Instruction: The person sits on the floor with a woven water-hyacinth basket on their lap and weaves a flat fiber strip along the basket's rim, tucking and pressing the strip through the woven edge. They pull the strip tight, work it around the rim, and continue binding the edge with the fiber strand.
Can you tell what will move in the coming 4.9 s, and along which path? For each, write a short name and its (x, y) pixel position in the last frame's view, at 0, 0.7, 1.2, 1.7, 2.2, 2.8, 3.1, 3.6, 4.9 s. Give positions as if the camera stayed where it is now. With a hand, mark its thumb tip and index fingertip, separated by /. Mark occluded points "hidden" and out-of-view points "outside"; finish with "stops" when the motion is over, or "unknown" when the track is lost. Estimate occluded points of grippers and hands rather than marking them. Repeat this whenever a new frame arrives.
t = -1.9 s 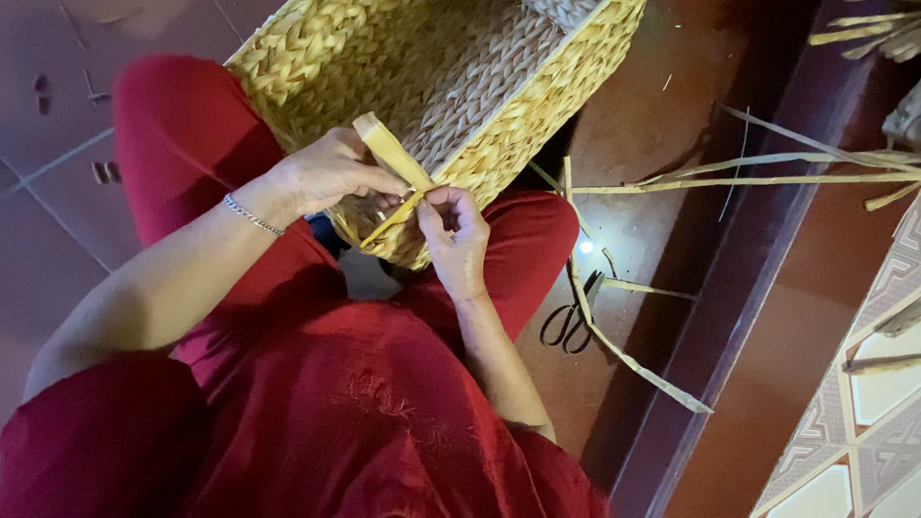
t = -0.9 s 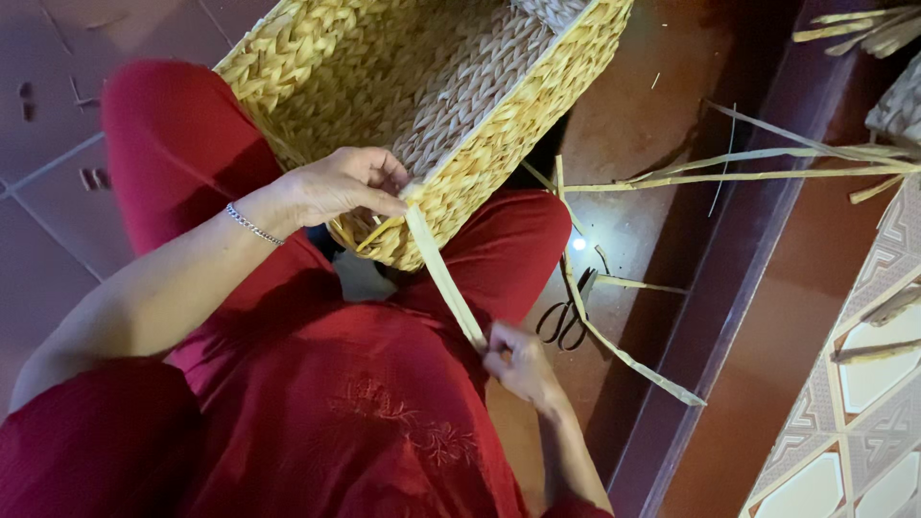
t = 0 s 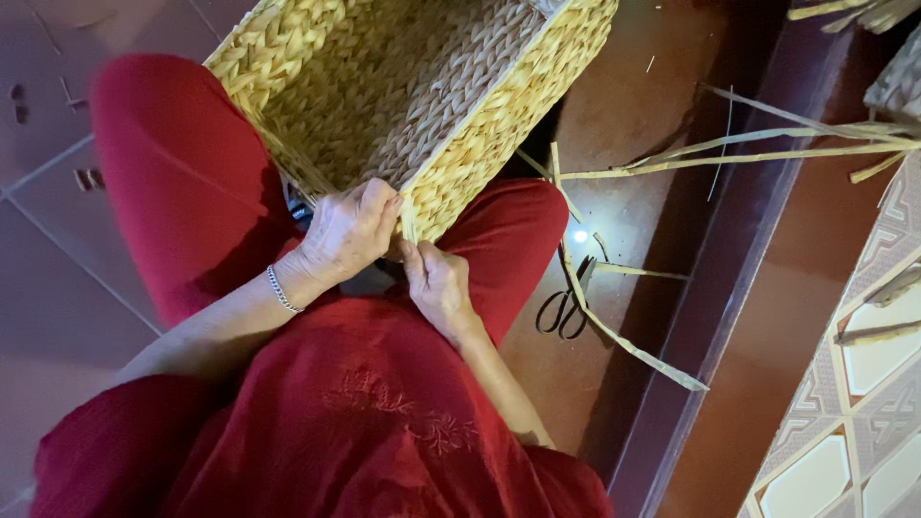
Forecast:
woven water-hyacinth basket: (410, 89) (421, 65) (416, 85) (416, 91) stops
flat pale fiber strip: (410, 233) (406, 262) (334, 157) (308, 105) (341, 127) (368, 158) (374, 159) (376, 167) (399, 236)
left hand: (398, 201)/(382, 202) (391, 212)/(388, 195) (346, 142)/(356, 147) (300, 101)/(280, 48) (315, 96)/(328, 115) (378, 199)/(380, 177) (384, 201)/(385, 174) (384, 197)/(390, 181) (381, 218)/(381, 202)
right hand: (404, 242)/(415, 262) (395, 254)/(399, 266) (404, 183)/(411, 162) (396, 206)/(427, 146) (394, 200)/(431, 172) (391, 200)/(404, 198) (395, 200)/(405, 197) (397, 216)/(409, 218) (396, 252)/(403, 260)

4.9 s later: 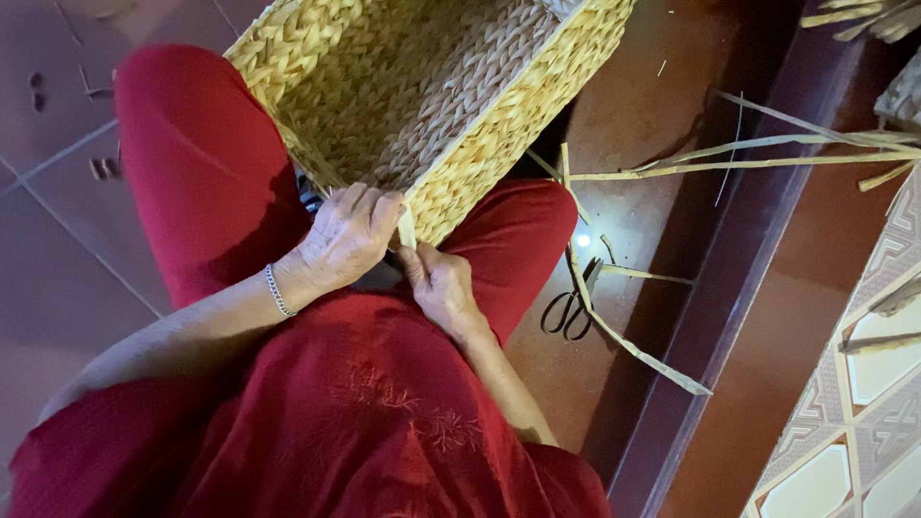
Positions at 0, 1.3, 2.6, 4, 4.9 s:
woven water-hyacinth basket: (426, 94) (449, 74) (459, 69) (448, 76) (447, 72)
flat pale fiber strip: (407, 235) (454, 239) (349, 110) (395, 158) (405, 164)
left hand: (391, 216)/(391, 200) (424, 176)/(415, 170) (350, 102)/(297, 47) (402, 195)/(403, 155) (414, 199)/(413, 162)
right hand: (403, 251)/(410, 258) (458, 260)/(474, 283) (441, 179)/(444, 136) (435, 210)/(443, 200) (430, 218)/(438, 200)

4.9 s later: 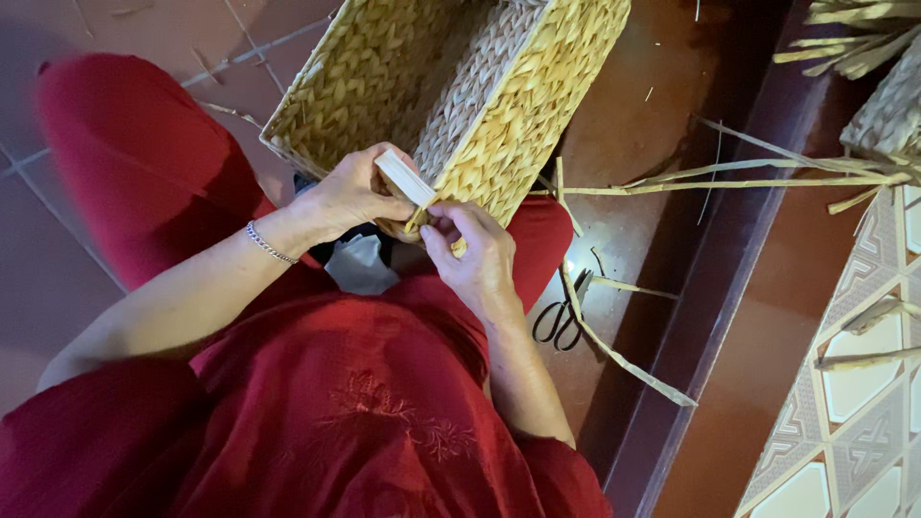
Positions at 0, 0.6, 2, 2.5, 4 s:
woven water-hyacinth basket: (449, 94) (449, 93) (445, 105) (442, 108) (444, 116)
flat pale fiber strip: (404, 177) (397, 181) (418, 244) (421, 258) (308, 167)
left hand: (411, 211)/(412, 176) (402, 207)/(420, 180) (402, 227)/(392, 222) (407, 220)/(397, 222) (378, 203)/(390, 208)
right hand: (426, 229)/(436, 212) (425, 222)/(435, 218) (418, 262)/(430, 283) (420, 277)/(422, 301) (410, 251)/(425, 230)

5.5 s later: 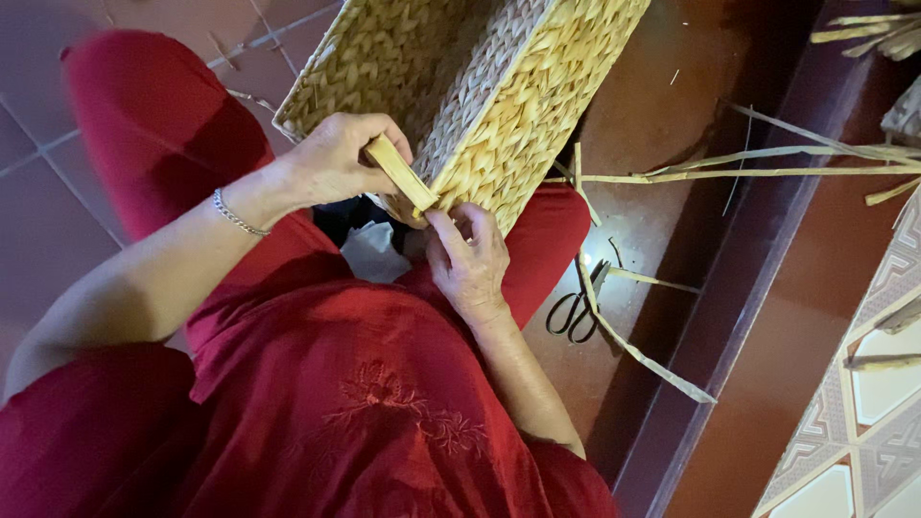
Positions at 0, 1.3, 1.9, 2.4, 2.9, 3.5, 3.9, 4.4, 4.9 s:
woven water-hyacinth basket: (463, 86) (463, 94) (461, 98) (462, 100) (457, 101) (453, 104) (457, 91) (457, 97) (463, 80)
flat pale fiber strip: (400, 171) (415, 188) (460, 241) (464, 271) (473, 261) (439, 256) (445, 248) (375, 221) (373, 150)
left hand: (396, 184)/(402, 158) (417, 211)/(427, 186) (412, 223)/(426, 204) (444, 225)/(423, 213) (425, 219)/(420, 216) (424, 232)/(411, 218) (426, 228)/(413, 199) (397, 222)/(402, 191) (400, 164)/(408, 162)
right hand: (433, 232)/(432, 211) (433, 224)/(442, 224) (490, 269)/(500, 270) (495, 311)/(508, 308) (529, 255)/(499, 255) (439, 266)/(452, 289) (455, 259)/(464, 284) (399, 289)/(423, 288) (465, 232)/(519, 188)

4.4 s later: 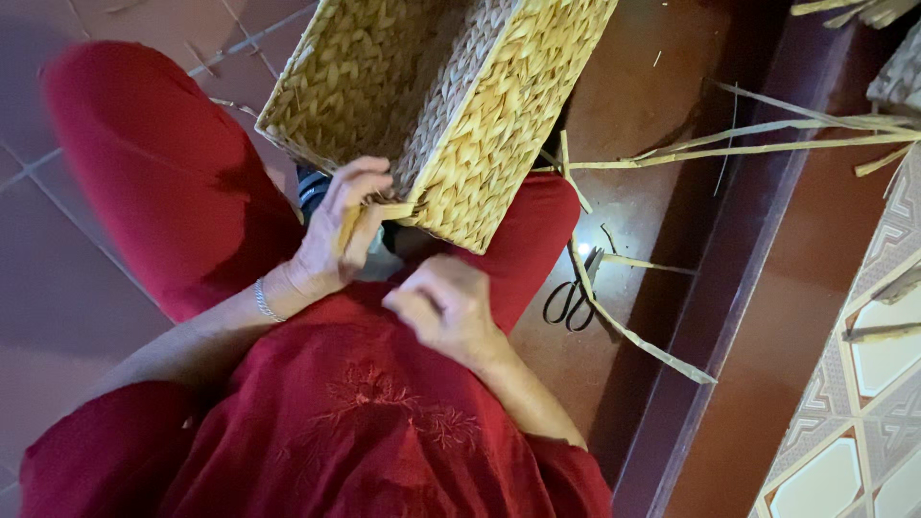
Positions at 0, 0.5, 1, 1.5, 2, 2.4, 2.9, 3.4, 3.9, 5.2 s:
woven water-hyacinth basket: (437, 89) (444, 72) (455, 93) (458, 96) (443, 97) (442, 98) (443, 99) (446, 99) (451, 103) (451, 105)
flat pale fiber strip: (363, 219) (357, 147) (565, 81) (558, 81) (566, 94) (586, 93) (602, 110) (602, 110) (609, 186) (580, 200)
left hand: (385, 219)/(388, 186) (385, 159)/(394, 158) (589, 94)/(599, 101) (557, 77)/(566, 69) (529, 105)/(543, 75) (552, 93)/(550, 82) (592, 143)/(610, 118) (595, 140)/(603, 129) (590, 162)/(595, 139) (589, 163)/(583, 153)
right hand: (389, 284)/(413, 282) (456, 226)/(507, 179) (586, 189)/(622, 149) (592, 165)/(628, 133) (593, 154)/(600, 146) (594, 161)/(600, 151) (588, 167)/(615, 172) (585, 173)/(610, 164) (617, 213)/(621, 221) (576, 227)/(559, 252)

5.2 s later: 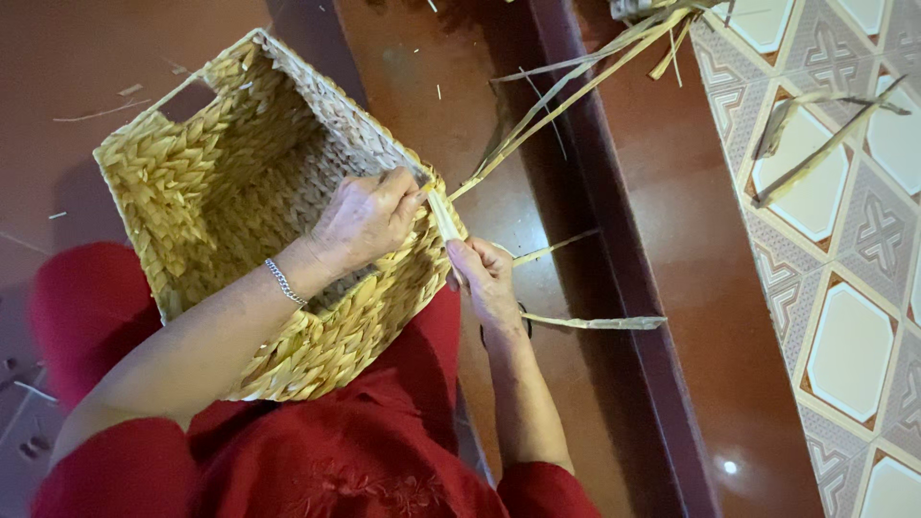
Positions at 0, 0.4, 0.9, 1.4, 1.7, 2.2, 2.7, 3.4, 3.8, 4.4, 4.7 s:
flat pale fiber strip: (448, 220) (409, 142) (386, 136) (402, 159) (408, 164) (406, 164) (413, 157) (433, 198) (445, 218) (426, 213) (427, 213)
left hand: (421, 192)/(409, 188) (419, 169)/(419, 157) (399, 159)/(380, 112) (379, 155)/(386, 146) (397, 160)/(401, 148) (409, 178)/(415, 155) (412, 172)/(423, 158) (412, 180)/(421, 165) (420, 194)/(417, 189) (412, 196)/(398, 196) (413, 190)/(410, 181)
right hand: (458, 244)/(460, 271) (481, 205)/(460, 212) (427, 193)/(438, 180) (426, 191)/(446, 176) (426, 195)/(451, 190) (426, 196)/(435, 189) (421, 194)/(435, 181) (449, 217)/(455, 219) (474, 240)/(474, 233) (426, 234)/(429, 264) (430, 234)/(434, 263)

